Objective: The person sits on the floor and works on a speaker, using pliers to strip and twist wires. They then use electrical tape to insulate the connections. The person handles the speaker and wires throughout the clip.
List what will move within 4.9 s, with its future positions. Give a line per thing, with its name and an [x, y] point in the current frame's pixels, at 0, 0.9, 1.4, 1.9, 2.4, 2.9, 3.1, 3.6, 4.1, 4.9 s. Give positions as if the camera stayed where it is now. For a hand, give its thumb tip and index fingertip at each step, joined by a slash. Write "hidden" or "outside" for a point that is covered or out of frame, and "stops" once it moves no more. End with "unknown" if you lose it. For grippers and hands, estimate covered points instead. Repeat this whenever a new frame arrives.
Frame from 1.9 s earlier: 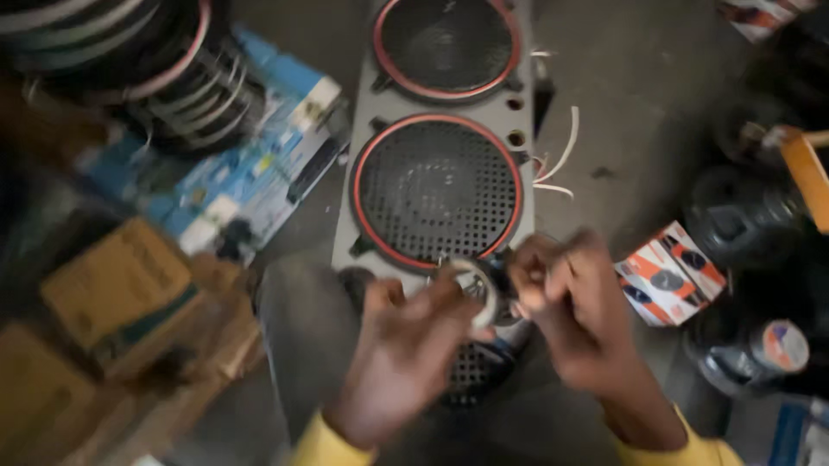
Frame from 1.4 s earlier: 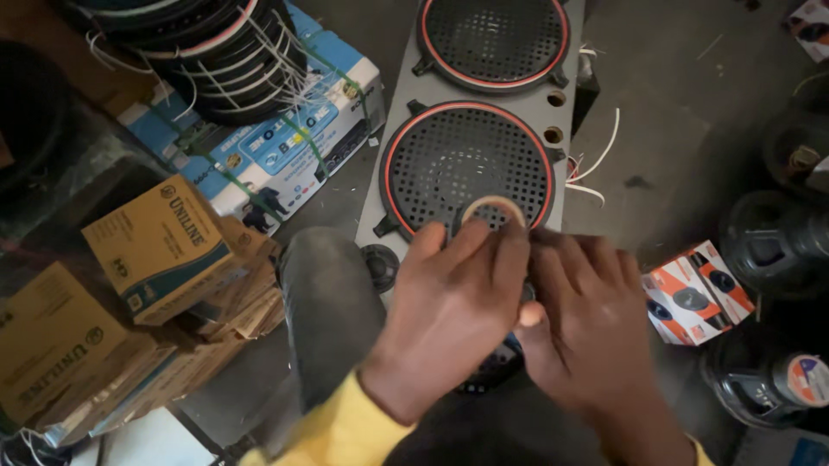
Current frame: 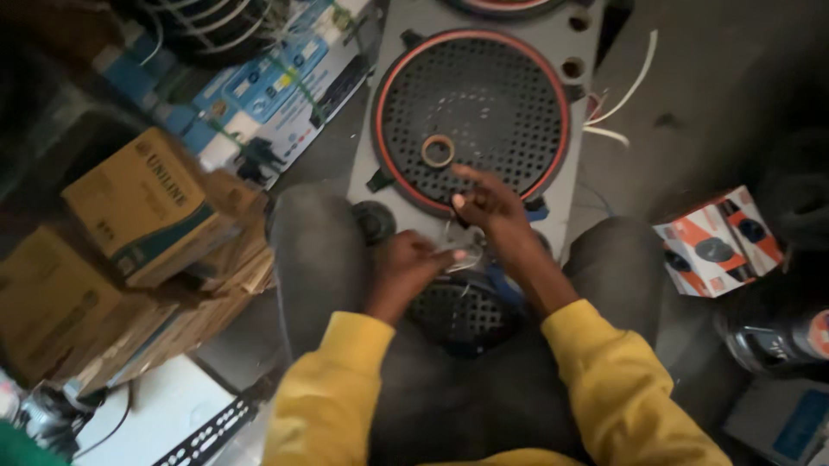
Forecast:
left hand: [456, 255]/[431, 257] [456, 241]/[452, 240] [458, 251]/[459, 242] [453, 249]/[456, 243] [446, 256]/[453, 250] [446, 257]/[455, 248] [458, 260]/[456, 237] [454, 252]/[454, 253] [438, 239]/[450, 248] [458, 257]/[460, 251]
right hand: [454, 199]/[454, 172] [457, 226]/[475, 187] [486, 268]/[473, 220] [474, 242]/[473, 236] [473, 270]/[465, 233] [469, 239]/[474, 244] [466, 244]/[469, 248] [475, 262]/[473, 229] [471, 250]/[470, 246] [473, 256]/[473, 228]

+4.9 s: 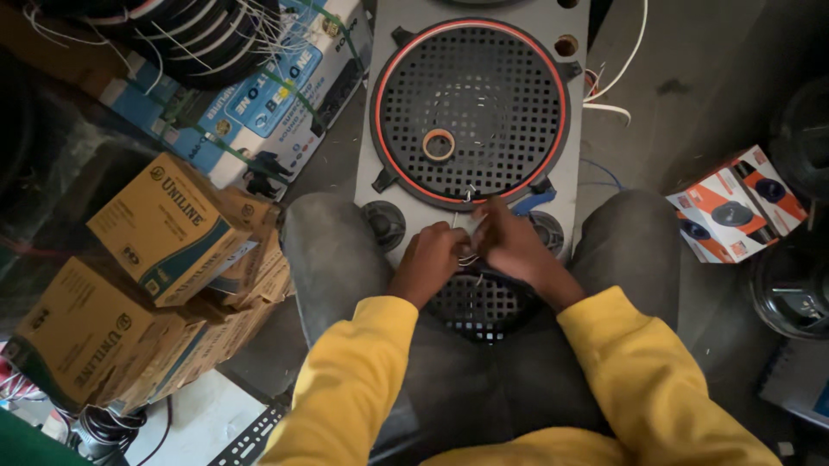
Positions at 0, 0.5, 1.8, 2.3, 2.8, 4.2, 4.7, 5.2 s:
thin white speaker wires: [466, 255] [457, 258] [463, 238] [460, 245] [455, 243] hidden hidden hidden
left hand: [466, 247]/[468, 241] [457, 241]/[462, 250] [455, 227]/[455, 226] [460, 228]/[466, 237] [456, 220]/[460, 233] unknown
right hand: [482, 245]/[479, 216] [476, 257]/[471, 240] [484, 242]/[474, 225] [480, 245]/[472, 231] [473, 246]/[464, 231] [208, 343]/[202, 336] [54, 408]/[68, 393] [108, 383]/[134, 373]

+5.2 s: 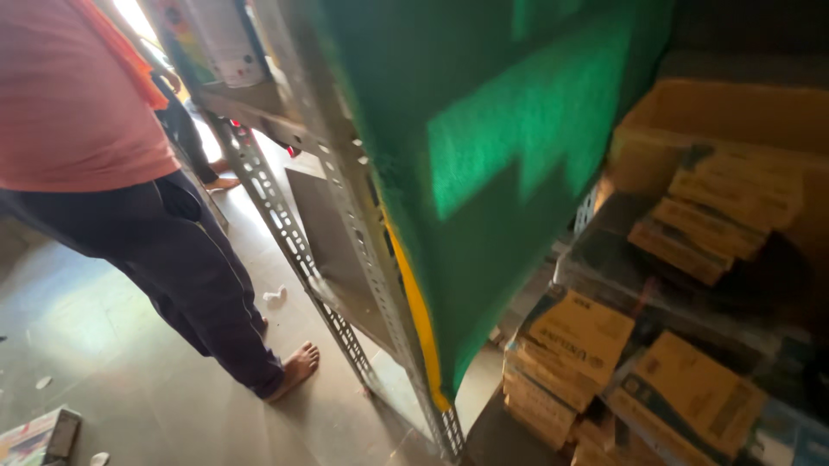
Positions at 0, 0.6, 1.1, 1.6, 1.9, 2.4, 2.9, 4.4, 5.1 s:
right hand: [560, 313]/[562, 323] outside outside outside outside outside outside outside outside

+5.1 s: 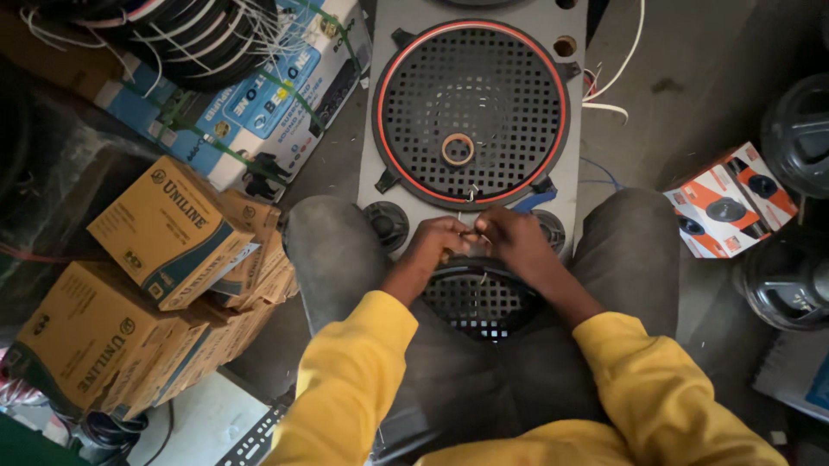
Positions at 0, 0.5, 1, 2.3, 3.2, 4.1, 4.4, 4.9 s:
left hand: [464, 239]/[470, 236] [469, 242]/[477, 232] [457, 236]/[461, 243] [452, 232]/[453, 231] [466, 229]/[460, 229] [462, 239]/[459, 221] [464, 235]/[466, 224] [463, 237]/[471, 224]
right hand: [482, 230]/[482, 225] [486, 234]/[480, 221] [478, 249]/[471, 226] [477, 238]/[477, 216] [487, 246]/[479, 234] [490, 227]/[482, 217] [481, 234]/[476, 225] [477, 237]/[477, 222]

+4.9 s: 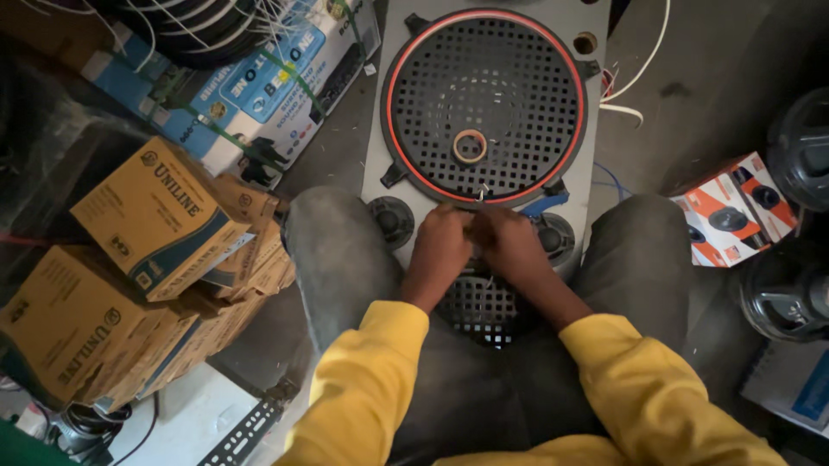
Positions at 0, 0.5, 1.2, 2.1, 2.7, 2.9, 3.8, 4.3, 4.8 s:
thin white speaker wires: [474, 233] [479, 226] [463, 228] [464, 224] [473, 207] [478, 221] [469, 212] [475, 209] [456, 231]
left hand: [465, 234]/[474, 221] [465, 230]/[468, 218] [462, 224]/[464, 212] [451, 213]/[469, 190] [461, 222]/[463, 204] [467, 222]/[461, 202] [455, 213]/[457, 202] [459, 220]/[462, 203] [452, 214]/[438, 209]
right hand: [478, 235]/[479, 221] [491, 227]/[488, 211] [476, 226]/[473, 211] [469, 226]/[469, 203] [517, 204]/[516, 196] [500, 223]/[495, 213] [467, 224]/[467, 213] [489, 212]/[483, 200] [508, 202]/[506, 195]

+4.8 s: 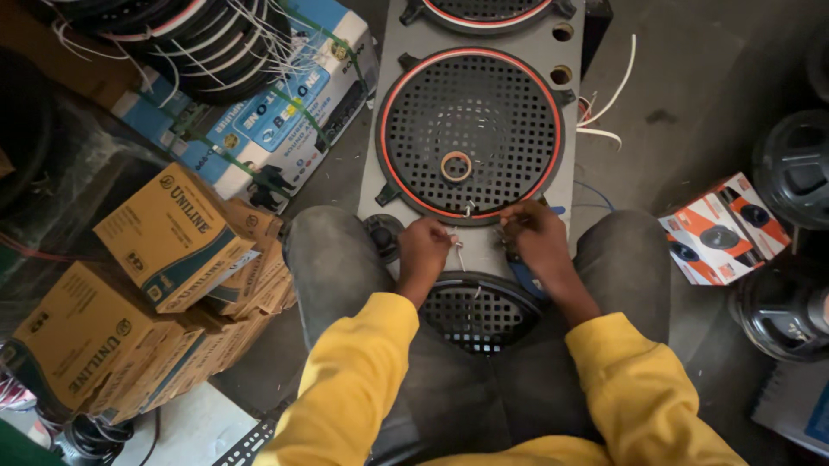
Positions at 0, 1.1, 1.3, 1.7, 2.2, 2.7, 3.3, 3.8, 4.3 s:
blue-handled pliers: [516, 261] [516, 261] [516, 261] [522, 233] [523, 240] [533, 210] [612, 200] [647, 200] [742, 99]
thin white speaker wires: [459, 251] [464, 253] [465, 255] [462, 253] [471, 257] [475, 202] [489, 151] [489, 151] hidden
left hand: [455, 237]/[442, 233] [470, 239]/[460, 242] [465, 240]/[456, 243] [457, 237]/[455, 238] [470, 241]/[461, 241] [466, 232]/[459, 229] [469, 210]/[455, 195] [405, 139]/[397, 145] [412, 47]/[398, 61]
right hand: [506, 223]/[504, 217] [501, 228]/[498, 219] [501, 228]/[501, 221] [518, 244]/[529, 238] [515, 266]/[529, 234] [517, 240]/[534, 216] [606, 233]/[614, 217] [651, 219]/[666, 211] [740, 106]/[704, 116]

